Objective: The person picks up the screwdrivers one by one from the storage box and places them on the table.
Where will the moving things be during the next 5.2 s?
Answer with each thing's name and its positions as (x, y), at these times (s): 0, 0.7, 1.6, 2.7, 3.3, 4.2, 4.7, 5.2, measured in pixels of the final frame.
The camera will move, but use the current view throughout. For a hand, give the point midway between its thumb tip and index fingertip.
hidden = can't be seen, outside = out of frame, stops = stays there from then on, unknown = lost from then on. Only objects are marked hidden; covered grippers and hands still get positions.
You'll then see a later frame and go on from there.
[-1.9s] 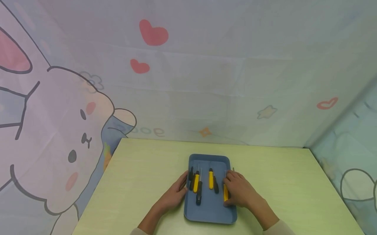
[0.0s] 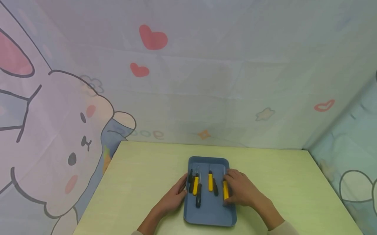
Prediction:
yellow-handled screwdriver: (226, 187) (228, 183) (233, 180) (236, 179) (238, 179) (239, 181) (241, 181) (242, 182)
right hand: (221, 186) (222, 182) (228, 178) (231, 178) (232, 179) (233, 180) unknown

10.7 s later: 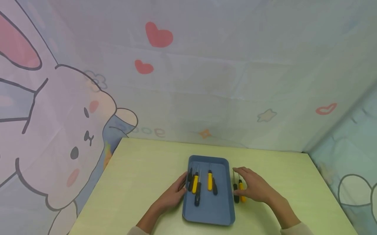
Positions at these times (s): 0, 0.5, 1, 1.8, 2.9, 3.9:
right hand: (229, 176) (223, 176) (220, 176) (215, 177) (212, 178) (210, 183)

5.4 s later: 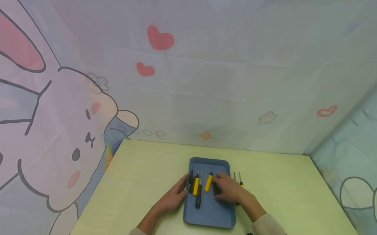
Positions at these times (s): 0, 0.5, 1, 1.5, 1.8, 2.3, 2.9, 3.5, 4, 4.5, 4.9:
small black screwdriver: (215, 188) (215, 188) (216, 188) (216, 187) (216, 187) (216, 186) (218, 185) (220, 183) (223, 183) (226, 183) (228, 182)
right hand: (210, 185) (210, 185) (210, 185) (211, 185) (211, 185) (212, 184) (213, 183) (215, 182) (219, 181) (221, 180) (223, 179)

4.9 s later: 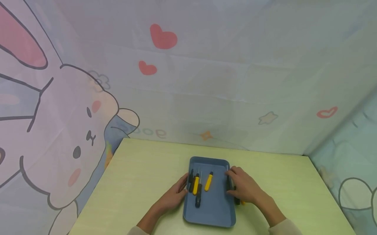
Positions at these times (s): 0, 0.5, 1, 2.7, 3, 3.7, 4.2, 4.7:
small black screwdriver: (229, 181) (232, 181) (235, 180) (243, 180) (244, 181) (247, 182) (248, 184) (249, 186)
right hand: (223, 179) (227, 179) (230, 179) (236, 178) (238, 179) (240, 181) (241, 183) (242, 185)

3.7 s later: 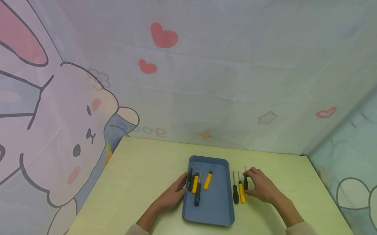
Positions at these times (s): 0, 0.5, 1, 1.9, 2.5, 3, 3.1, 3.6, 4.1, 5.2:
small black screwdriver: (246, 181) (247, 183) (247, 185) (248, 190) stops
right hand: (239, 180) (240, 182) (241, 184) (241, 189) (241, 188) (241, 187) (241, 186) (240, 182) (238, 177) (228, 171)

